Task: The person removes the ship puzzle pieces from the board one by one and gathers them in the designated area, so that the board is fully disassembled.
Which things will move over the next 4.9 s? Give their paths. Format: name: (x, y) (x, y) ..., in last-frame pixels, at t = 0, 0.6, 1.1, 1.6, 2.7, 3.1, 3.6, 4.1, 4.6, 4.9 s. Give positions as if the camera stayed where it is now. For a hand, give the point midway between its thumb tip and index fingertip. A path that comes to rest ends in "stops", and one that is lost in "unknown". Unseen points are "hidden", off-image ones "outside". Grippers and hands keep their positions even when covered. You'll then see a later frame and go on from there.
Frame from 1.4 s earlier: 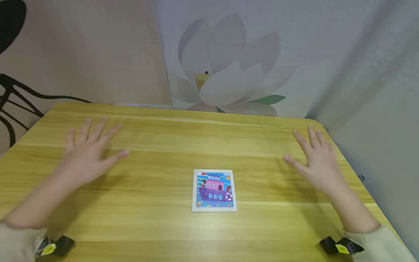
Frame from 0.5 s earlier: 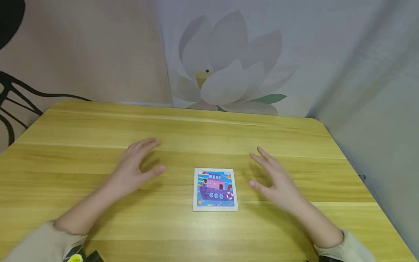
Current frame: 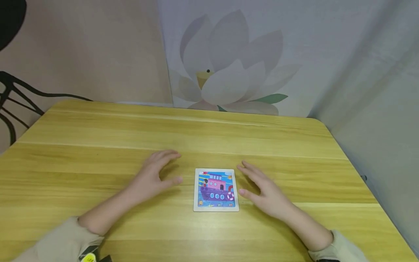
left hand: (178, 167) (195, 179) (200, 182) (200, 182) (201, 179) (201, 179) (200, 178) stops
right hand: (234, 178) (226, 188) (224, 190) unknown

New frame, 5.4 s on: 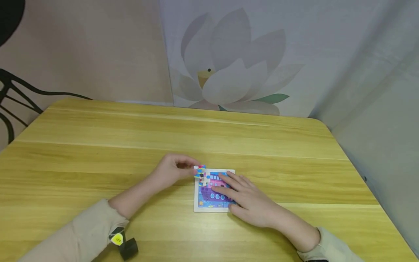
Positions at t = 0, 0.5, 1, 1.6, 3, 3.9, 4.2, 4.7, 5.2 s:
striped puzzle piece with red flag: (200, 172) (184, 165) (169, 164) (146, 160) (126, 160) stops
left hand: (195, 169) (179, 162) (165, 159) (142, 157) (122, 156) (122, 158) (122, 154) (135, 152) (161, 160)

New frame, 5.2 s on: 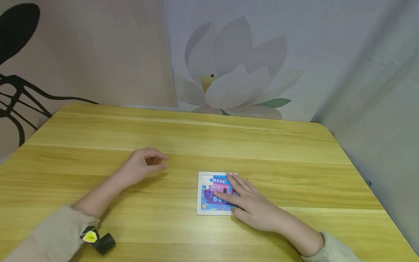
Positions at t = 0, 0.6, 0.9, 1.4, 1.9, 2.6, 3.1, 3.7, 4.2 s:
left hand: (164, 163) (185, 171) (193, 174) (200, 177) (206, 181) (208, 182) (208, 182) (211, 182) (213, 180)

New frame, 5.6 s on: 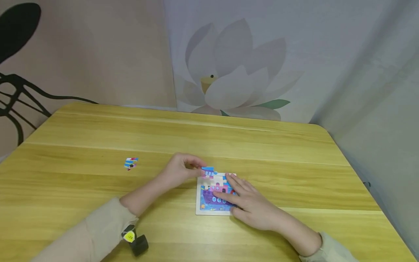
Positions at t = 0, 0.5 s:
puzzle piece with cabin windows: (208, 172) (192, 171)
left hand: (202, 170) (186, 169)

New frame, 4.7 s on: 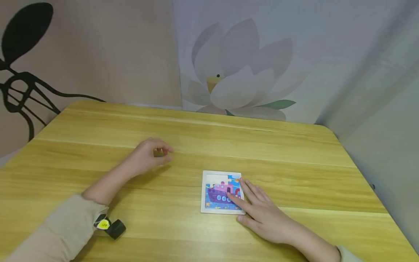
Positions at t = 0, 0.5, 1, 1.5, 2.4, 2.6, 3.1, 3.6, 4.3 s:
blue puzzle piece with sun: (234, 180) (234, 180) (234, 180) (234, 180) (234, 180) (234, 180) (235, 179) (234, 179) (222, 173)
left hand: (169, 156) (195, 166) (213, 174) (224, 179) (225, 184) (226, 184) (230, 178) (230, 177) (218, 169)

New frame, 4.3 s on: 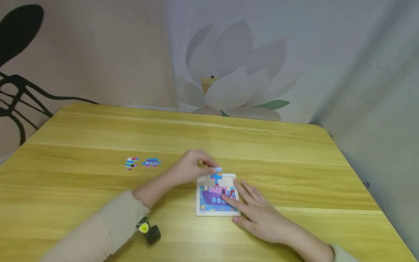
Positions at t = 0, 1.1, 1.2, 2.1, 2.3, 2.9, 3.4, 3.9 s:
blue puzzle piece with sun: (217, 175) (182, 164) (180, 163) (173, 164) stops
left hand: (213, 170) (179, 159) (177, 159) (171, 160) (170, 160) (171, 159) (172, 159) (180, 157)

